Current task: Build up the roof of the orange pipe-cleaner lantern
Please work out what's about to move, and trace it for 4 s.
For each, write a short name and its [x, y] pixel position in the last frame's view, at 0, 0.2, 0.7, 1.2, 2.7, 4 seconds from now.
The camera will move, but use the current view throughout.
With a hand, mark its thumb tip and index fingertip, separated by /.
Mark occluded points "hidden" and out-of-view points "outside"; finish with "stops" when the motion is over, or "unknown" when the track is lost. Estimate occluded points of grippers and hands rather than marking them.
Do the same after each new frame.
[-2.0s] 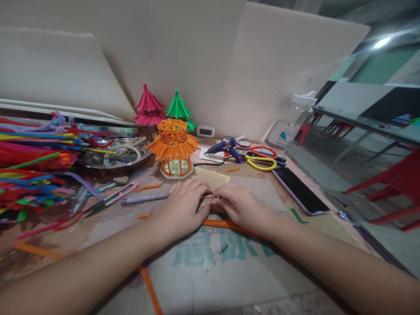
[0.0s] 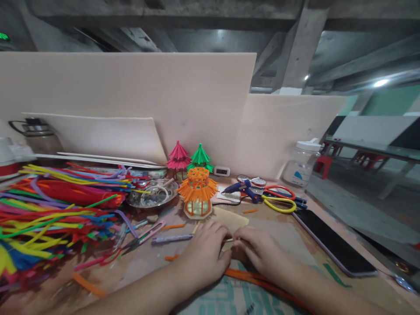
short wooden stick: [229, 240] [228, 242] [230, 241] [229, 240] [246, 249] [280, 210]
long orange pipe cleaner: [244, 273] [244, 273] [244, 273] [244, 273] [244, 273] [240, 252]
long orange pipe cleaner: [245, 278] [245, 278] [245, 278] [245, 278] [245, 278] [241, 257]
left hand: [230, 251]/[233, 244] [230, 250]/[233, 243] [232, 250]/[234, 243] [231, 249]/[234, 242] [265, 256]/[267, 270] [216, 254]/[218, 259]
right hand: [237, 244]/[239, 255] [237, 243]/[239, 254] [240, 246]/[242, 257] [239, 246]/[241, 258] [271, 237]/[265, 244] [281, 216]/[279, 220]

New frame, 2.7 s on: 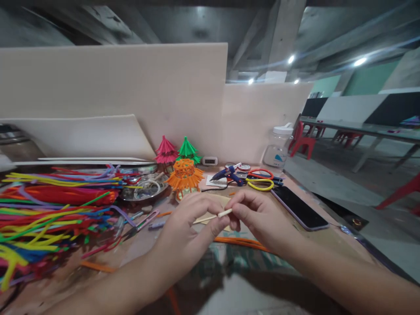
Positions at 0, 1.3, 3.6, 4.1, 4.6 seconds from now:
orange pipe-cleaner lantern: [185, 178] [185, 178] [186, 180] [187, 182] [173, 163]
short wooden stick: [215, 216] [247, 186] [223, 217] [242, 198] hidden
fan-shaped yellow paper: [217, 201] [217, 201] [207, 215] [229, 210] [227, 201]
long orange pipe cleaner: [233, 240] [223, 225] [194, 235] stops
long orange pipe cleaner: [233, 243] [223, 228] [191, 245] stops
left hand: [229, 218]/[230, 227] [203, 229]/[205, 233] [187, 175]/[175, 154] [192, 174]/[184, 166] [172, 156]/[165, 147]
right hand: [232, 204]/[231, 211] [246, 190]/[247, 194] [228, 217]/[218, 218] [249, 200]/[241, 196] [237, 205]/[239, 203]

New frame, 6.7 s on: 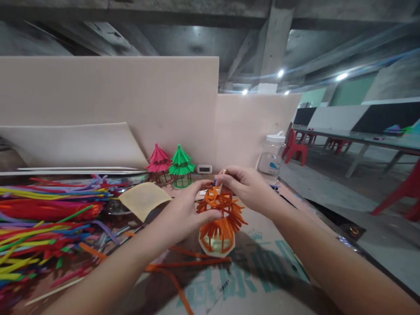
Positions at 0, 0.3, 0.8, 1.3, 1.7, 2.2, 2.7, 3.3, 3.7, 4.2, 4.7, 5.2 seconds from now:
short wooden stick: [222, 178] [220, 179] [212, 194] [210, 192] [209, 196] [219, 182] [220, 186] [219, 184] [218, 187] [220, 185] [219, 185] [215, 186]
left hand: [221, 212]/[214, 184] [218, 204]/[219, 189] [208, 192]/[206, 197] [209, 189]/[212, 183] [212, 198]/[213, 191] [230, 222]/[221, 192] [234, 230]/[216, 196] [224, 214]/[217, 188] [225, 214]/[218, 183] [227, 215]/[218, 179] [223, 217]/[218, 180] [219, 212]/[217, 179]
right hand: [217, 176]/[218, 188] [212, 184]/[215, 193] [213, 200]/[205, 203] [210, 205]/[207, 207] [212, 200]/[211, 205] [218, 183]/[218, 188] [216, 188]/[218, 193] [219, 185]/[217, 190] [218, 186]/[216, 189] [219, 184]/[217, 189] [220, 187]/[216, 191] [216, 189]/[214, 192]

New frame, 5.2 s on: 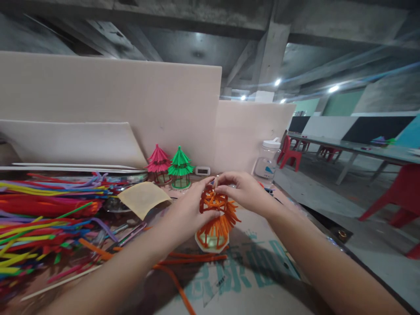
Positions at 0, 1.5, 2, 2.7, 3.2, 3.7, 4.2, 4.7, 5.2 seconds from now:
orange pipe-cleaner lantern: [215, 217] [194, 194] stops
short wooden stick: [215, 186] [179, 172] [186, 173] [217, 236] [222, 254] [225, 256] stops
lavender pen: [146, 246] [146, 246] [146, 246] [269, 274] [242, 248] [239, 231] stops
left hand: [218, 211]/[216, 179] [185, 180]/[188, 180] [189, 184]/[188, 189] [211, 243]/[209, 247] [218, 257]/[212, 260] [211, 263]/[214, 268] stops
right hand: [216, 189]/[214, 192] [196, 183]/[195, 174] [183, 243]/[181, 248] [240, 247]/[239, 249] [229, 251]/[230, 254] [233, 248]/[240, 247] [231, 249]/[240, 252] stops

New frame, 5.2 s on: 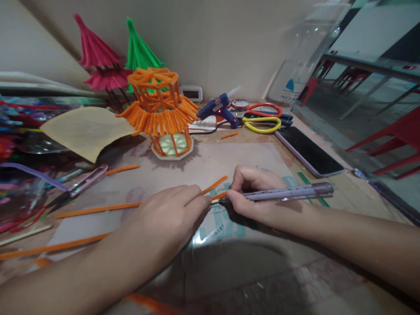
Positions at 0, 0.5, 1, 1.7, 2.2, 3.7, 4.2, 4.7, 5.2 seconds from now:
short wooden stick: [215, 201] [215, 201] [215, 200] [215, 200] [216, 199] [215, 200] [215, 200] [214, 182] [169, 163]
left hand: [198, 209]/[203, 214] [199, 210]/[203, 212] [203, 211]/[203, 212] [204, 211]/[205, 210] [206, 212]/[205, 211] [204, 209]/[201, 214] [205, 210]/[202, 214] [205, 188]/[206, 198] unknown
right hand: [227, 196]/[239, 199] [226, 197]/[239, 200] [228, 195]/[240, 198] [227, 196]/[239, 199] [228, 197]/[240, 201] [228, 194]/[240, 198] [228, 195]/[240, 197] [254, 167]/[262, 177] [270, 123]/[267, 192]

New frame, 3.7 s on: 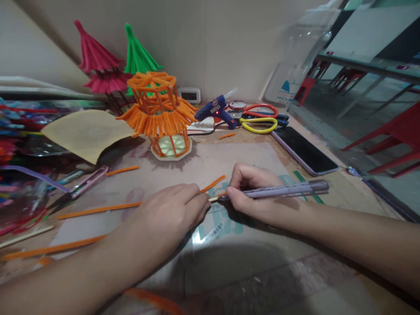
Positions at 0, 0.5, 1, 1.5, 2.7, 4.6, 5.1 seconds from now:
short wooden stick: [213, 199] [213, 199] [212, 182] [168, 163] [156, 146] [181, 171] [192, 178]
lavender pen: [274, 192] [274, 191] [291, 159] [259, 172] [226, 176] hidden hidden
left hand: [203, 208]/[200, 213] [203, 209]/[201, 213] [203, 188]/[205, 197] [188, 181]/[191, 193] unknown
right hand: [225, 193]/[237, 196] [225, 193]/[237, 196] [249, 166]/[258, 176] [260, 125]/[261, 190] [211, 145]/[239, 206] [231, 274]/[198, 234] unknown

